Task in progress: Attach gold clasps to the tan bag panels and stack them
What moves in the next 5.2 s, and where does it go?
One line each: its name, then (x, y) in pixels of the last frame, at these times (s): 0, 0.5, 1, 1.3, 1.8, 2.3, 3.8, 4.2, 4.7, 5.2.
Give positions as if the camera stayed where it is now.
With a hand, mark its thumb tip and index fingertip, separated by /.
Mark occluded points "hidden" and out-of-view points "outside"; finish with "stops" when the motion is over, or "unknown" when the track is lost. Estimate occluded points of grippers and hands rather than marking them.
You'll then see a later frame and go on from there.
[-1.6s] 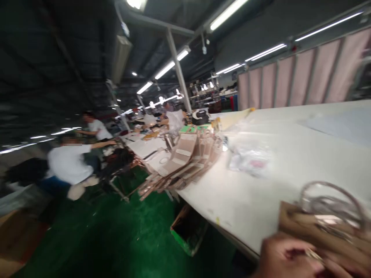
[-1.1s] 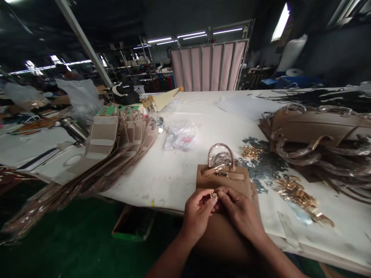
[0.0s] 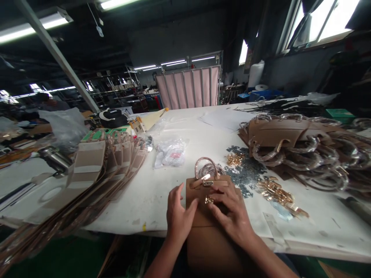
tan bag panel with handles: (211, 222) (215, 227) (219, 233) (215, 230) (211, 223) (210, 222) (212, 225) (210, 225) (217, 227) (238, 237)
gold clasp: (209, 201) (219, 184) (216, 188) (216, 188) (215, 185) (214, 185) (213, 186) (212, 186) (214, 188) (219, 185)
left hand: (195, 198)/(186, 185) (200, 190)/(187, 176) (204, 187)/(202, 185) (205, 189)/(208, 184) (206, 187)/(211, 185) (206, 187)/(211, 184) (206, 187)/(209, 183) (206, 187)/(209, 183) (206, 188)/(209, 184) (214, 187)/(205, 176)
right hand: (212, 202)/(210, 198) (223, 188)/(223, 191) (222, 192)/(216, 189) (222, 191)/(215, 186) (220, 190)/(215, 185) (220, 191)/(213, 189) (218, 192)/(218, 193) (218, 191)/(217, 194) (216, 191)/(214, 192) (224, 190)/(221, 185)

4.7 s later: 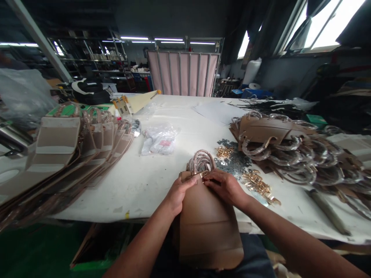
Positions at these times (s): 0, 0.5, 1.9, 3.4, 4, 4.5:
tan bag panel with handles: (209, 218) (214, 220) (209, 226) (209, 235) (217, 220) (216, 217)
gold clasp: (204, 179) (211, 176) hidden hidden hidden hidden
gold clasp: hidden hidden hidden (197, 188) (196, 181) (212, 181)
left hand: (198, 178)/(200, 175) (206, 178)/(196, 167) (180, 178)/(182, 183) (195, 186)/(193, 184) (196, 181)/(190, 178) (198, 177)/(188, 165)
right hand: (207, 181)/(204, 183) (215, 181)/(213, 176) unknown

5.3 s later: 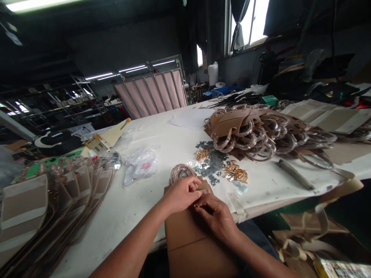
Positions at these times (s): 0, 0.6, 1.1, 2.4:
tan bag panel with handles: (191, 230) (197, 232) (195, 234) (194, 243)
gold clasp: (197, 206) (208, 189) (208, 192) (204, 195)
left hand: (203, 192)/(202, 186) (198, 195)/(198, 182) (198, 197)/(195, 173) (197, 200)/(202, 173)
right hand: (198, 207)/(197, 209) (212, 189)/(212, 190) (211, 195)/(206, 190) (210, 204)/(206, 207)

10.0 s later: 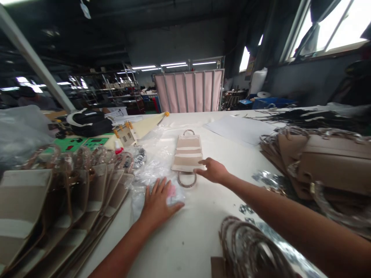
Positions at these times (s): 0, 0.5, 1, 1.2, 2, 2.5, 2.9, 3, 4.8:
clear plastic bag with red label: (157, 192) (159, 199) stops
right hand: (196, 170)/(200, 164) outside outside outside unknown

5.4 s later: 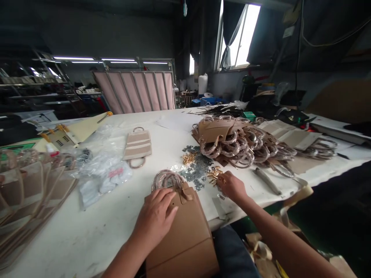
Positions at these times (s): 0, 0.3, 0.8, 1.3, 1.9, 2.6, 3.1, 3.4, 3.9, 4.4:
tan bag panel with handles: (181, 233) (178, 235) (179, 238) (180, 238) (179, 249) (179, 250) (176, 250) (176, 252) (181, 238) (180, 245)
gold clasp: hidden hidden hidden hidden (201, 209) (202, 201) (200, 198) (198, 197) (196, 194) (194, 197)
left hand: (173, 205)/(176, 195) (174, 203)/(178, 193) (180, 200)/(185, 187) (183, 195)/(188, 193) (184, 199)/(188, 195) (185, 199)/(186, 196) (189, 203)/(188, 199) (206, 201)/(199, 201) (188, 205)/(186, 191) (189, 205)/(183, 193)
right hand: (219, 180)/(217, 179) (223, 180)/(222, 180) (227, 178)/(227, 180) (211, 182)/(209, 183) (203, 209)/(202, 209) (204, 198)/(205, 190) (185, 220)/(176, 217) (182, 220)/(180, 220) (196, 192)/(195, 187) (197, 199)/(195, 196)

